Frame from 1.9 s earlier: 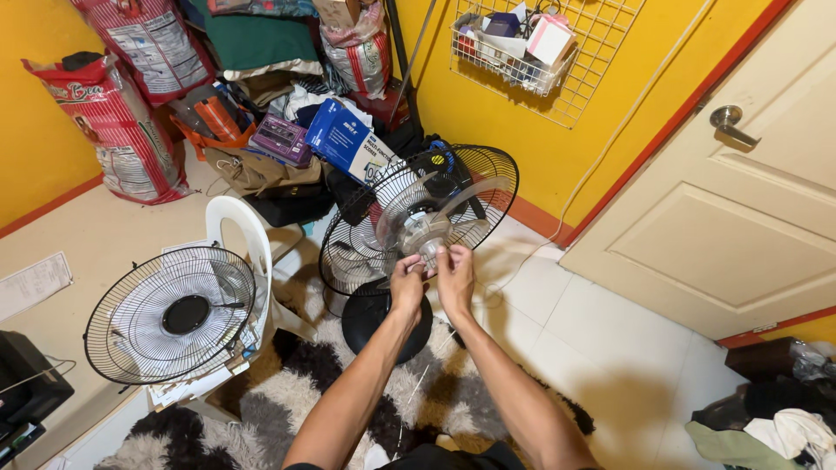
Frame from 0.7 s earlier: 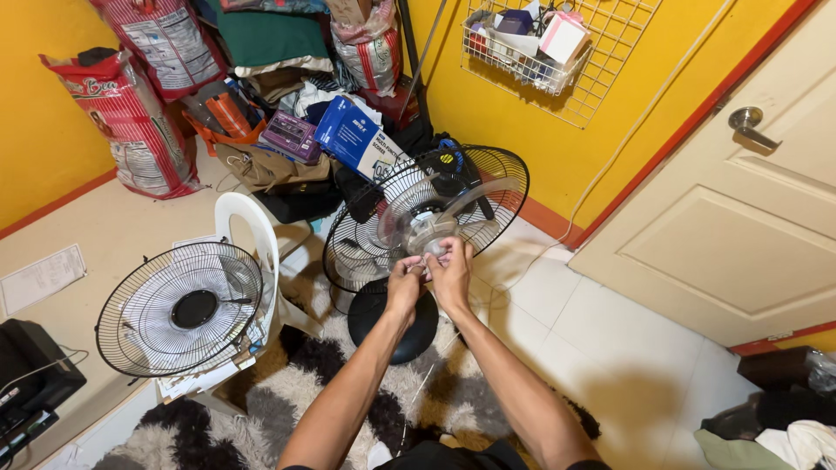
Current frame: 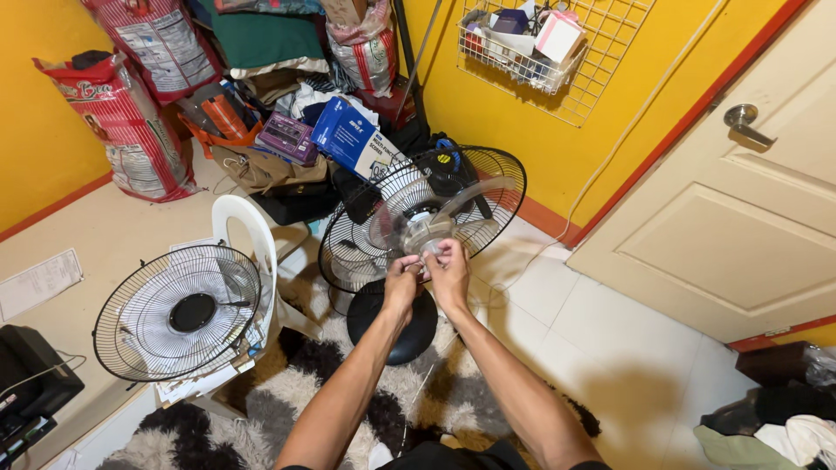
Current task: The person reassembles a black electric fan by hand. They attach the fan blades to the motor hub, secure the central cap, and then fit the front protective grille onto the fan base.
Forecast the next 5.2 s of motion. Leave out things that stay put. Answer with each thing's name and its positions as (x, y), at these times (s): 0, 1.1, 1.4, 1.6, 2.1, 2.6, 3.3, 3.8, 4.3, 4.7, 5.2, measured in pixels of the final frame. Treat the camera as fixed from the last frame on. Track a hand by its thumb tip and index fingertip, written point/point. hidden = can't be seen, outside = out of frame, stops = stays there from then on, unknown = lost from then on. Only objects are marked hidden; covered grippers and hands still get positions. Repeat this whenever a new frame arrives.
left hand: (417, 264)/(417, 258) (412, 267)/(418, 248) (413, 269)/(417, 250) (405, 265)/(407, 252) (364, 257)/(358, 258) (346, 220)/(337, 189) (338, 215)/(342, 195) (339, 217)/(343, 197) (347, 224)/(338, 208) (383, 247)/(368, 222) (384, 227)/(379, 218)
right hand: (426, 251)/(438, 245) (443, 248)/(449, 246) (434, 249)/(436, 249) (428, 254)/(440, 242) (434, 245)/(436, 248) (436, 246)/(440, 249) (431, 249)/(439, 248) (441, 244)/(437, 252) (441, 244)/(446, 249) (438, 244)/(444, 246) (445, 239)/(443, 251)

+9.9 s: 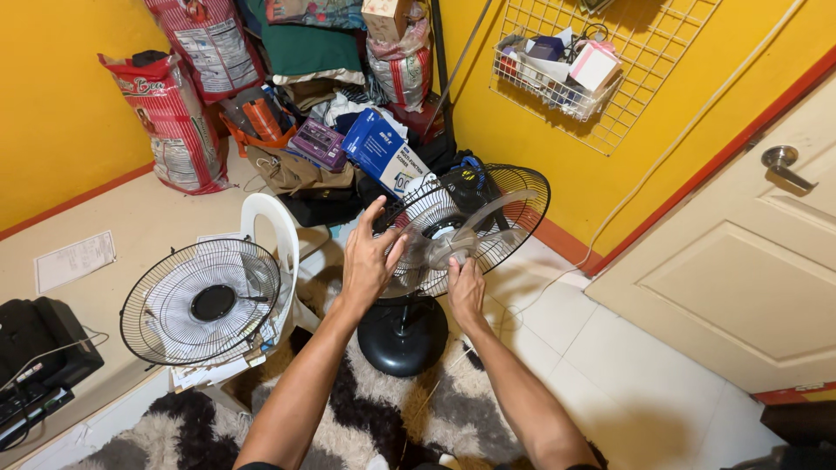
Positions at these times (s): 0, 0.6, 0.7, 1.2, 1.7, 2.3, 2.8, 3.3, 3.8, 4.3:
clear plastic fan blades: (449, 244) (447, 244) (447, 246) (449, 244) (453, 244) (456, 246) (449, 249) (453, 247) (452, 249) (464, 260)
left hand: (405, 240)/(400, 230) (403, 241)/(396, 233) (405, 242)/(396, 234) (392, 240)/(391, 220) (377, 259)/(370, 240) (416, 304)/(412, 298) (402, 298)/(397, 297) (423, 256)/(402, 236) (413, 251)/(402, 241) (407, 292)/(393, 294)
right hand: (452, 260)/(461, 264) (450, 264)/(463, 267) (453, 269)/(464, 268) (476, 262)/(486, 228) (476, 270)/(486, 237) (487, 248)/(485, 233) (484, 254)/(483, 238) (490, 227)/(481, 214) (485, 229)/(481, 217) (519, 240)/(517, 223)

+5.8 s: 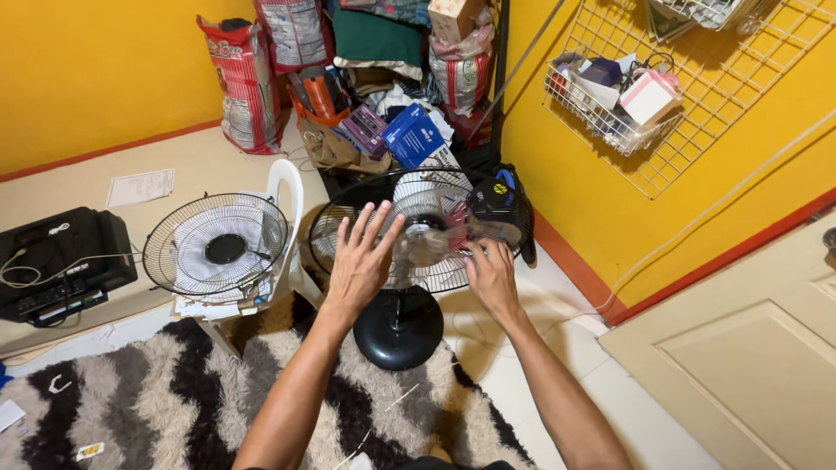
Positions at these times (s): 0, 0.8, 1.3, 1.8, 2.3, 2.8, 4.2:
left hand: (385, 249)/(401, 214) (359, 267)/(340, 233) (388, 267)/(383, 246) (400, 272)/(389, 245) (417, 266)/(416, 244) (405, 272)/(391, 246) (408, 268)/(397, 246)
right hand: (467, 260)/(467, 242) (447, 269)/(446, 257) (440, 266)/(450, 244) (437, 266)/(446, 246) (440, 272)/(455, 257) (431, 266)/(445, 243) (431, 272)/(445, 244)

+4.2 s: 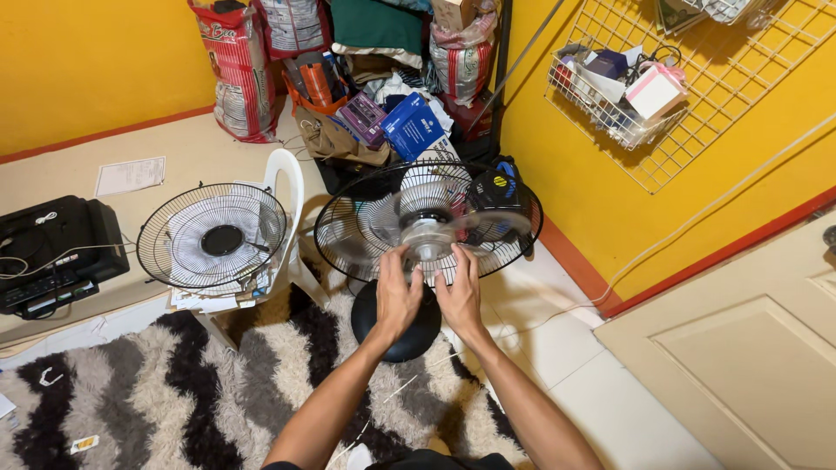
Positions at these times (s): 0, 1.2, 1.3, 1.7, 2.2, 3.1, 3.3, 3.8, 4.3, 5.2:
left hand: (417, 268)/(405, 245) (414, 279)/(407, 263) (415, 275)/(410, 259) (422, 267)/(414, 239) (420, 270)/(406, 238) (411, 270)/(395, 247) (416, 268)/(402, 245) stops

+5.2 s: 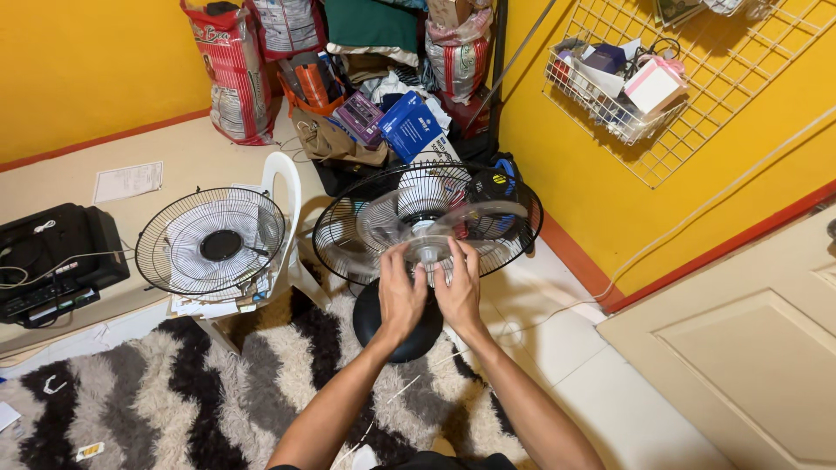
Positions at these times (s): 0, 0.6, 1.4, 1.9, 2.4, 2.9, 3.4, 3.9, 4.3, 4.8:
black wire front fan grille: (217, 243) (217, 243) (217, 243) (217, 243) (217, 243) (217, 243) (223, 239) (151, 212) (106, 235) (136, 232)
small dark screwdriver: (257, 251) (257, 251) (257, 251) (257, 251) (257, 251) (257, 251) (261, 242) (247, 171) (239, 260) (237, 262)
left hand: (419, 266)/(406, 243) (419, 265)/(409, 245) (351, 280)/(343, 268) (183, 318)/(182, 312) (164, 301)/(160, 294) (174, 277)/(158, 282) (172, 278)/(185, 282) (94, 273)/(107, 275) (81, 318)/(97, 316) (100, 310)/(113, 308)
right hand: (438, 265)/(452, 237) (447, 272)/(457, 253) (377, 280)/(374, 271) (235, 303)/(232, 297) (234, 275)/(234, 261) (271, 262)/(271, 256) (269, 248)/(269, 246) (250, 187)/(255, 177) (253, 260)/(247, 261) (251, 269)/(245, 256)

